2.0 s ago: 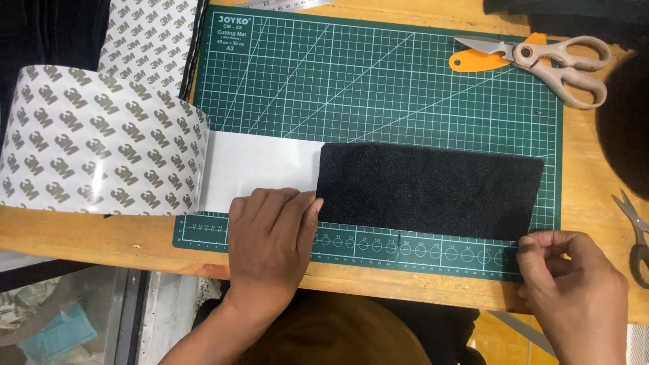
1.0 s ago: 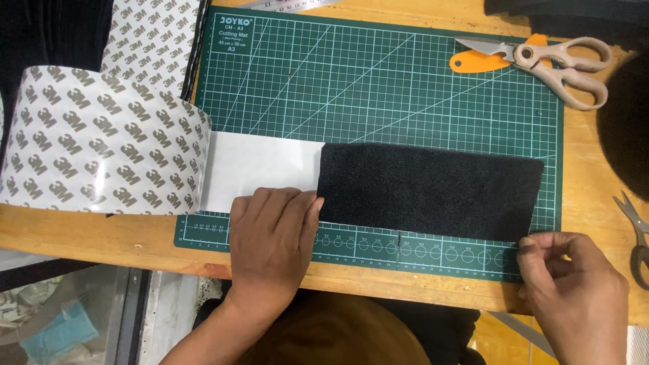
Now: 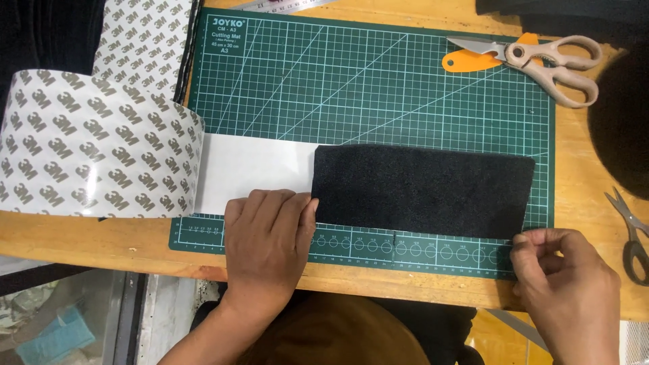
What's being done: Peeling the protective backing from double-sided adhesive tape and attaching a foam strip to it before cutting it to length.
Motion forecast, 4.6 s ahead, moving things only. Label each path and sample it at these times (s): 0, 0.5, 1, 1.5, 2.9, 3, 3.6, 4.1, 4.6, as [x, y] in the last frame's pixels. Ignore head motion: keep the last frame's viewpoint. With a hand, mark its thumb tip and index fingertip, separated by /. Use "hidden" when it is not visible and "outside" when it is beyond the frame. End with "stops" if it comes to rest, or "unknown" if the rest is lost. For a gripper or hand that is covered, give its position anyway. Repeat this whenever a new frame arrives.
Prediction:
right hand: [522, 243]/[524, 249] [520, 244]/[523, 250] [520, 246]/[520, 250] [518, 244]/[526, 250] [513, 238]/[526, 192] [473, 241]/[504, 178] [435, 227]/[460, 161] [470, 218]/[521, 151] [413, 227]/[443, 161]

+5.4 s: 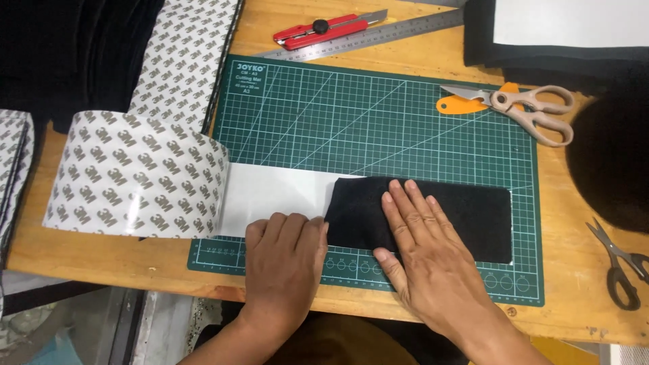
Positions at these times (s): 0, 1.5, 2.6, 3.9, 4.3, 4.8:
left hand: [325, 226]/[320, 226] [323, 225]/[314, 211] [365, 244]/[368, 196] [355, 233]/[370, 186] [352, 234]/[359, 185] [353, 235]/[362, 188]
right hand: [376, 251]/[384, 194] [364, 257]/[339, 198] [363, 235]/[359, 195] [413, 258]/[425, 201] [480, 256]/[504, 203] [559, 274]/[577, 246]

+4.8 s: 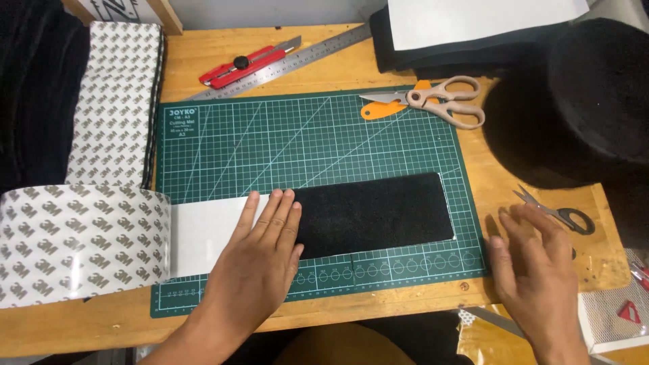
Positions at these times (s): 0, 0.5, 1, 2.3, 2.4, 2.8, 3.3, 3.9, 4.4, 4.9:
beige-handled scissors: [427, 99] [427, 99] [422, 100] [374, 330] [362, 332] [352, 340] [336, 335] [317, 330] [309, 328] [299, 318]
left hand: [303, 249]/[303, 204] [309, 257]/[300, 214] [328, 291]/[328, 261] [154, 329]/[76, 339] [164, 318]/[59, 331] [189, 277]/[138, 260] [184, 275]/[148, 263] [155, 336]/[129, 329] [192, 320]/[211, 305] [205, 320]/[218, 301]
right hand: [492, 242]/[500, 215] [451, 135]/[450, 103] [442, 134]/[444, 101] [392, 322]/[361, 328] [392, 331]/[356, 332] [377, 361]/[343, 336] unknown

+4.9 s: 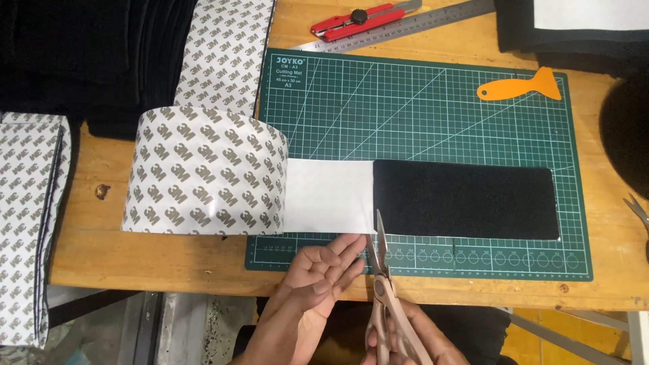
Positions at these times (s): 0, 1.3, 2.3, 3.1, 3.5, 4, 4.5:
beige-handled scissors: [384, 295] [375, 273] stops
left hand: [329, 281]/[339, 264] [319, 281]/[344, 239] [316, 282]/[345, 238] stops
right hand: [396, 338]/[376, 298] [386, 321]/[371, 266] [377, 313]/[372, 259] [374, 313]/[369, 256] [373, 310]/[370, 257] stops

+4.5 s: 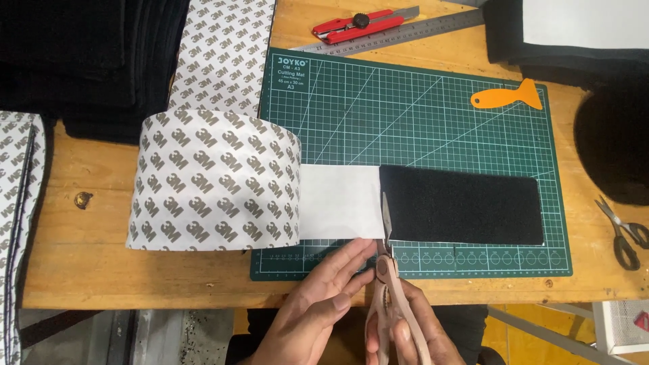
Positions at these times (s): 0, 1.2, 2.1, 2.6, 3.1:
beige-handled scissors: [386, 277] [387, 257] stops
right hand: [397, 315]/[380, 262] [395, 297]/[374, 255] [391, 294]/[372, 245] [390, 297]/[372, 246] [391, 297]/[373, 250]

